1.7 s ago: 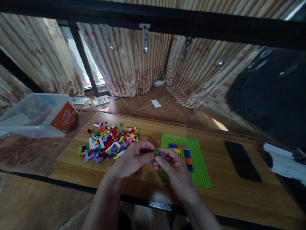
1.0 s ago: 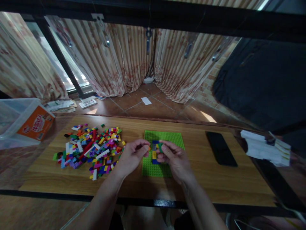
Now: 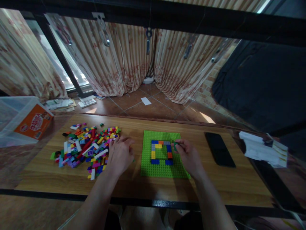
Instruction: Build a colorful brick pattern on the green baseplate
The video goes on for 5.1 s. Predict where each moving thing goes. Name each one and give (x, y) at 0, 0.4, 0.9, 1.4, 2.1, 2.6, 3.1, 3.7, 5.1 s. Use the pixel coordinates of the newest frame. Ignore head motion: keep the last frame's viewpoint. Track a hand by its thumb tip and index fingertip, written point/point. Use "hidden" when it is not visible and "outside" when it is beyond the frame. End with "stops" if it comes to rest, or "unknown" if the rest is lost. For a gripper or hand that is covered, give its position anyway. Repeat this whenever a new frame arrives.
dark green brick: (175, 146) (165, 147) (169, 147) (164, 148) (162, 149) (165, 150) stops
left hand: (131, 148)/(137, 145) (156, 156)/(160, 149) (154, 152)/(157, 146) (150, 150)/(153, 145) (154, 153)/(156, 147) (157, 154)/(160, 148) (161, 158)/(163, 150) (162, 159)/(163, 151) (120, 129)/(123, 133)
right hand: (175, 144)/(174, 143) (168, 147)/(166, 144) (171, 145)/(169, 141) (166, 148)/(165, 144) (165, 149)/(163, 145) (171, 150)/(169, 146) (169, 146)/(172, 143) (167, 147)/(170, 144) (176, 140)/(174, 139)

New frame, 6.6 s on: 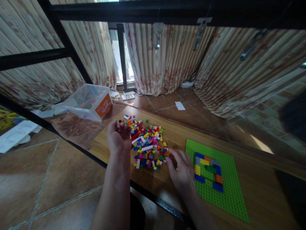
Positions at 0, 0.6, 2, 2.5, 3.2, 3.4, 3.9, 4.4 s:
red brick: hidden hidden (162, 147) (175, 146) (215, 163) (227, 162) (212, 161) (213, 162)
left hand: (118, 121)/(117, 129) (153, 128)/(152, 134) (166, 146)/(164, 143) (176, 151)/(179, 141) (213, 162)/(213, 165) (203, 150)/(204, 150) (205, 156)/(208, 152) (208, 156)/(211, 156)
right hand: (168, 158)/(167, 150) (168, 150)/(166, 148) (167, 154)/(161, 149) (178, 151)/(175, 144) (216, 167)/(211, 161) (229, 165)/(225, 161) (215, 165)/(213, 160) (219, 164)/(217, 158)

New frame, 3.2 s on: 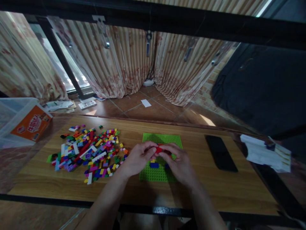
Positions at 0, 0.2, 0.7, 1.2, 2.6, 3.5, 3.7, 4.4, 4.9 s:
red brick: (159, 150) (171, 145) (164, 148) (165, 148) (164, 148) (164, 148) stops
left hand: (156, 150)/(159, 152) (152, 141)/(154, 141) (157, 146)/(160, 141) (160, 145)/(163, 144) (159, 147)/(163, 146) (162, 150)/(166, 147) stops
right hand: (159, 153)/(156, 150) (172, 147)/(171, 145) (166, 150)/(165, 147) (169, 149)/(167, 144) (166, 149)/(164, 146) (166, 149)/(165, 146) (166, 149)/(165, 146) (167, 149)/(165, 146) (169, 148)/(167, 146)

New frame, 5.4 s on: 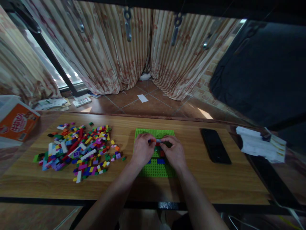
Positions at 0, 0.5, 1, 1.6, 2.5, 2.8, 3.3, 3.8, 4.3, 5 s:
left hand: (153, 142)/(156, 142) (153, 142)/(156, 142) (152, 142)/(156, 140) (114, 127)/(116, 126) (77, 129)/(81, 129) (87, 131)/(90, 132) (27, 132)/(34, 134) outside outside (44, 143)/(59, 136)
right hand: (162, 143)/(160, 142) (162, 143)/(159, 142) (161, 143)/(159, 139) (145, 155)/(152, 139) (129, 161)/(134, 148) (120, 161)/(119, 151) (115, 161)/(113, 154) (77, 165)/(74, 160) (74, 161)/(71, 163) (71, 161)/(78, 157)

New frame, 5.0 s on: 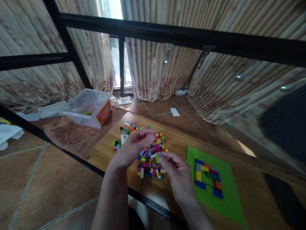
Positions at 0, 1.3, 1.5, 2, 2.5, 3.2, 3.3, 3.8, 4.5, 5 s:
lime green brick: (158, 158) (170, 161) (165, 154) (169, 155) (195, 168) stops
small purple brick: (162, 155) (181, 162) (174, 161) hidden hidden hidden hidden hidden hidden hidden
left hand: (154, 138)/(155, 135) (184, 169)/(181, 163) (177, 161)/(175, 152) (183, 162)/(179, 156) (209, 176)/(205, 169) (200, 173)/(203, 171) (200, 174)/(203, 171) (201, 175)/(206, 172) (199, 176)/(202, 173) (200, 178)/(200, 170)
right hand: (160, 159)/(159, 156) (184, 162)/(182, 159) (176, 163)/(172, 160) (180, 165)/(179, 156) (207, 175)/(202, 168) (208, 173)/(205, 167) (208, 173)/(205, 167) (215, 173)/(211, 169) (210, 169)/(208, 169) (211, 169)/(208, 170)

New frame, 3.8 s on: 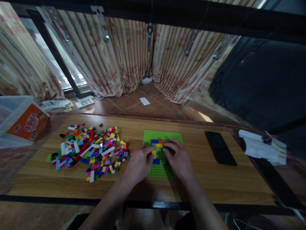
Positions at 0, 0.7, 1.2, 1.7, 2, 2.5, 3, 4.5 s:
green baseplate: (164, 153) (164, 153) (164, 153) (164, 153) (162, 152) (157, 153) stops
left hand: (152, 155)/(158, 151) (153, 157)/(157, 152) (153, 158)/(156, 150) (149, 152)/(153, 145) (141, 144)/(146, 142) (105, 127)/(109, 136) (94, 126)/(99, 132) (67, 129)/(66, 140)
right hand: (165, 148)/(163, 146) (163, 146)/(162, 147) (163, 146)/(161, 147) (174, 140)/(172, 139) (171, 144)/(170, 140) (167, 144)/(167, 140) (144, 157)/(151, 139) (123, 149)/(122, 144)

